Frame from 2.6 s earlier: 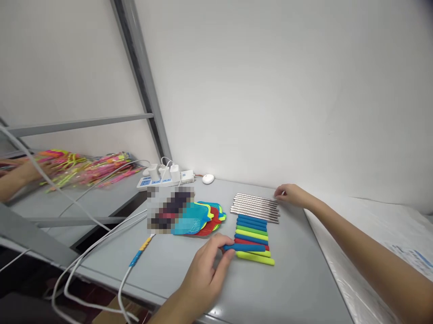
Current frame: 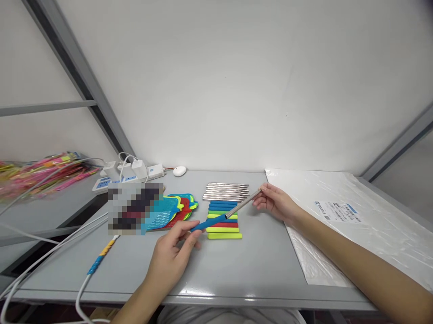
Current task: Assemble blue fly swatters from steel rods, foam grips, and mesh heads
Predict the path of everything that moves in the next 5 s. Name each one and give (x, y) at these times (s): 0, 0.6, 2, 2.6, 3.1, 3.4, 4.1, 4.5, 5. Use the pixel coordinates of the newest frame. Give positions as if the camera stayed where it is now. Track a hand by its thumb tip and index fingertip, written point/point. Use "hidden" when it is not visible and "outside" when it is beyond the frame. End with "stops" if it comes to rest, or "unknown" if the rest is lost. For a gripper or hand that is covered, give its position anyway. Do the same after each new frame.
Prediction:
blue foam grip: (209, 222) (203, 217) (203, 206) (219, 184) (226, 204) (228, 208) (246, 222) (260, 231) (260, 229)
telescopic steel rod: (244, 203) (242, 194) (236, 205) (244, 192) (247, 204) (246, 211) (259, 206) (258, 208) (254, 203)
left hand: (198, 234)/(197, 227) (195, 232)/(196, 223) (187, 195)/(193, 197) (222, 175)/(220, 185) (213, 181)/(229, 186) (210, 184)/(235, 188) (251, 234)/(259, 216) (262, 257)/(268, 234) (231, 198)/(231, 184)
right hand: (261, 188)/(261, 193) (268, 182)/(269, 188) (257, 209)/(255, 211) (257, 200)/(260, 202) (257, 207)/(254, 207) (252, 214)/(250, 216) (261, 204)/(257, 207) (259, 204)/(253, 208) (259, 200)/(253, 188)

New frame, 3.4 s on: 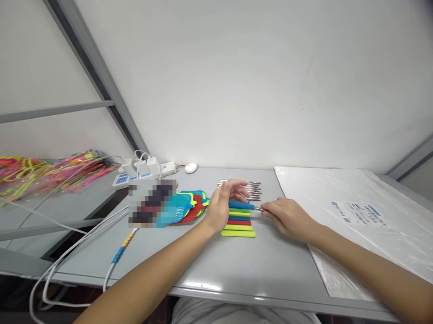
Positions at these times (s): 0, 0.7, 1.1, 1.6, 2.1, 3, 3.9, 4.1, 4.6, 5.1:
blue foam grip: (241, 205) (259, 219) (273, 229) stops
telescopic steel rod: (258, 209) (272, 203) (270, 206) (266, 201) stops
blue mesh swatter head: (175, 208) (175, 208) (175, 208) (175, 208) (175, 208) (175, 208) (175, 208) (175, 208) (180, 222) (194, 193)
stack of colorful mesh heads: (194, 205) (194, 205) (194, 205) (194, 205) (194, 205) (194, 205) (194, 205) (194, 205) (187, 213) (199, 193)
left hand: (225, 181)/(249, 185) (266, 232)/(274, 214) (278, 256)/(284, 233) (245, 195)/(244, 181) (242, 203)/(236, 188) (243, 203)/(236, 190) (250, 211)/(254, 199) (204, 223)/(204, 198) (195, 235)/(190, 207) (207, 205)/(202, 185)
right hand: (266, 212)/(263, 214) (275, 202)/(271, 205) (272, 202)/(266, 205) (272, 198)/(266, 185) (270, 199)/(265, 188) stops

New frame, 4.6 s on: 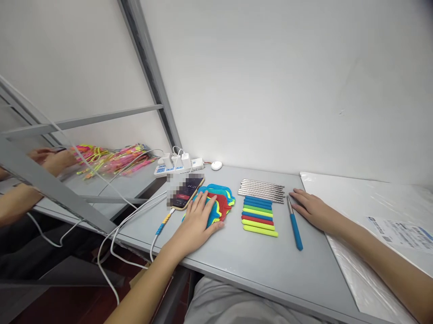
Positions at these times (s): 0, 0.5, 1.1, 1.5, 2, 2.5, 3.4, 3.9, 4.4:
telescopic steel rod: (290, 205) (290, 205) (290, 205) (290, 205) (290, 205) (290, 205) (290, 203) (290, 202) (281, 206)
blue mesh swatter head: (206, 211) (219, 188) (223, 184) (214, 194) (224, 178) (227, 181) (216, 184) (218, 190) (217, 219)
stack of colorful mesh heads: (219, 201) (230, 186) (234, 181) stops
left hand: (221, 223)/(217, 198) (232, 199)/(228, 180) (231, 185)/(230, 176) (220, 173)/(223, 168) (214, 168)/(216, 168) (212, 164)/(216, 167) (214, 159)/(216, 166) (224, 164)/(224, 174) (239, 202)/(238, 206)
right hand: (293, 205)/(289, 194) (293, 204)/(288, 193) (293, 203)/(288, 192) (293, 201)/(288, 193) (275, 174)/(276, 171) (278, 174)/(278, 173) (280, 200)/(280, 203) (288, 209)/(302, 217) (284, 197)/(279, 197)

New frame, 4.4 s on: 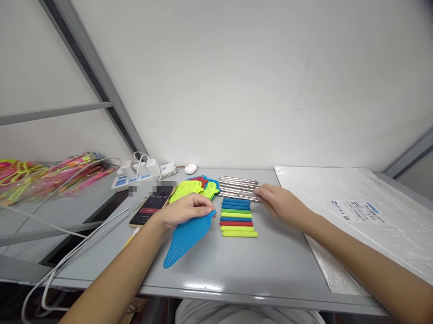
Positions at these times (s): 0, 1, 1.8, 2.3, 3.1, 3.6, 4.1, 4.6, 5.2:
telescopic steel rod: (258, 206) (236, 222) (241, 212) (252, 197) (245, 212) (254, 213) stops
blue mesh swatter head: (189, 237) (199, 248) (206, 228) (220, 195) (218, 217) stops
left hand: (213, 211)/(214, 216) (223, 228)/(224, 229) (233, 212)/(231, 215) (216, 174)/(213, 168) (226, 190)/(230, 190) (230, 193)/(235, 190) (212, 188)/(212, 180) stops
right hand: (260, 197)/(255, 198) (254, 219)/(247, 215) (262, 211)/(253, 210) (264, 195)/(258, 193) (254, 215)/(255, 218) (266, 187)/(264, 180) stops

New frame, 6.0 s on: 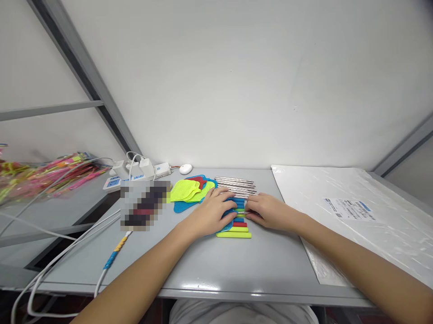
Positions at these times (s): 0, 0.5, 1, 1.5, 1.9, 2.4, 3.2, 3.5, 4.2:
blue foam grip: (280, 206) (287, 202) hidden hidden hidden (302, 195) (305, 200) (308, 202) hidden
telescopic steel rod: (243, 211) (238, 196) (261, 180) (250, 198) (248, 199) (248, 197) (251, 195) (251, 194) (246, 205)
blue mesh swatter head: (225, 219) (201, 191) (182, 170) (225, 203) (226, 204) (202, 193) (224, 193) (224, 192) (216, 193)
left hand: (236, 213)/(238, 211) (237, 201)/(235, 203) (202, 176)/(203, 179) (238, 200)/(235, 198) (240, 203)/(238, 196) (243, 201)/(247, 193) (227, 183)/(227, 185) (227, 183)/(227, 185) (239, 203)/(243, 203)
right hand: (248, 215)/(250, 216) (246, 202)/(246, 202) (266, 184)/(275, 189) (258, 197)/(265, 199) (257, 201)/(264, 200) (252, 202)/(257, 200) (253, 199)/(260, 201) (252, 199)/(261, 201) (251, 207)/(251, 211)

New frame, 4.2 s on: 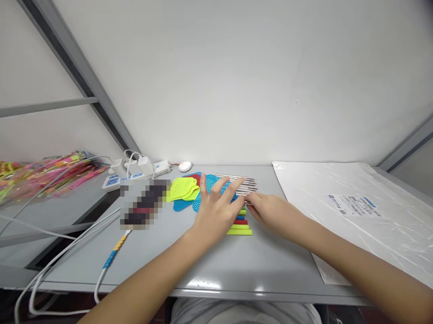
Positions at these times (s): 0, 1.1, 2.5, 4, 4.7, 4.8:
telescopic steel rod: (246, 202) (240, 196) (246, 193) (225, 188) (215, 182) (212, 181)
blue mesh swatter head: (215, 191) (207, 193) (216, 174) (172, 163) (147, 154) (136, 151)
left hand: (239, 201)/(243, 201) (231, 197)/(236, 198) (237, 186)/(241, 181) (244, 191)/(246, 195) (224, 180)/(231, 187) (212, 175)/(220, 181)
right hand: (251, 204)/(251, 209) (251, 199)/(253, 199) (252, 201)/(258, 214) (250, 200)/(252, 206) (249, 198)/(255, 207) (250, 198)/(255, 205)

